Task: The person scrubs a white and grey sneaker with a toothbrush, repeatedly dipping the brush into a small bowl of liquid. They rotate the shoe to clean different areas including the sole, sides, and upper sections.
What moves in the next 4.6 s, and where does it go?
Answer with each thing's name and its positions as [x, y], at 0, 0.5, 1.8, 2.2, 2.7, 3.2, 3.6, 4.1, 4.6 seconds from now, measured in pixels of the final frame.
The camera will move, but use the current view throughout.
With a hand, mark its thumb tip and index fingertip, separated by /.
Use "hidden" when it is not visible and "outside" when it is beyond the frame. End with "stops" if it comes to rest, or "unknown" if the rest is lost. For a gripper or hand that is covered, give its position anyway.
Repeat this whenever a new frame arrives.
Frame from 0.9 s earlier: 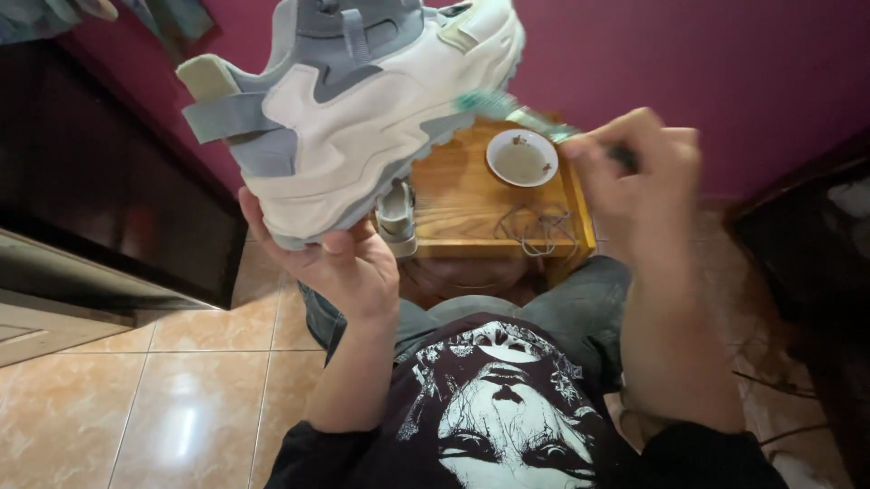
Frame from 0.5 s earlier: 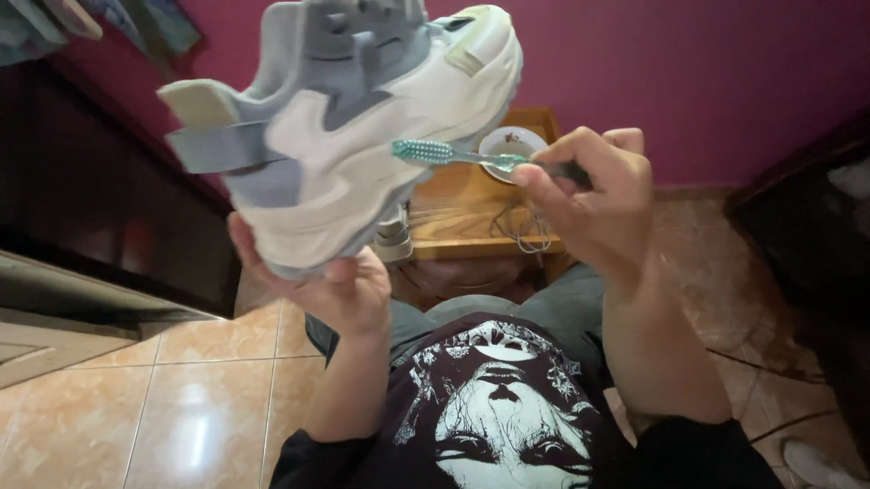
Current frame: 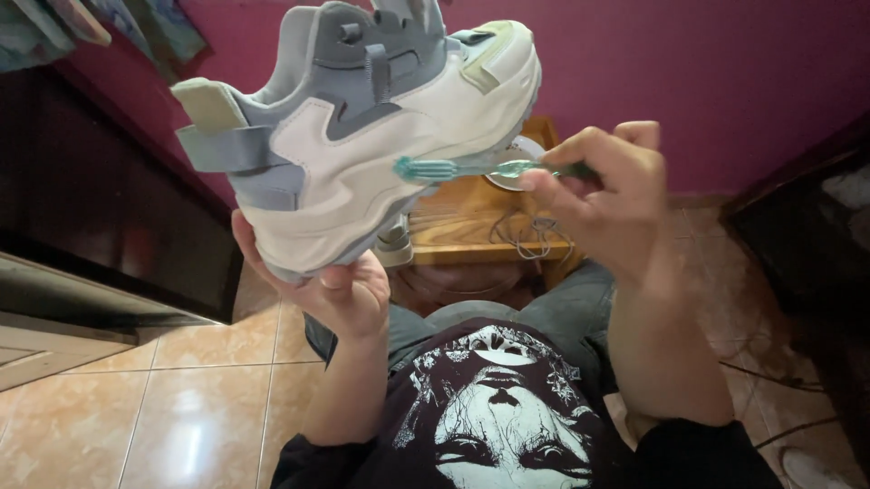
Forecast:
white and grey sneaker: [367, 136] [361, 137] [333, 130] [351, 129] [338, 123] [380, 125] [369, 129] [347, 126] [384, 139]
teal toothbrush: [498, 168] [498, 165] [498, 148] [465, 154] [485, 150] [481, 182] [471, 182] [481, 159] [597, 56]
left hand: [332, 273]/[240, 217] [315, 272]/[228, 207] [288, 265]/[211, 204] [305, 257]/[224, 201] [319, 249]/[230, 205] [372, 240]/[282, 195] [393, 226]/[301, 198] [354, 241]/[241, 203] [284, 246]/[256, 188]
right hand: [525, 175]/[548, 177] [530, 168]/[551, 168] [529, 155]/[550, 147] [498, 159]/[528, 154] [507, 160]/[533, 158] [499, 193]/[521, 181] [499, 191]/[519, 182] [487, 169]/[509, 163] [569, 133]/[511, 141]

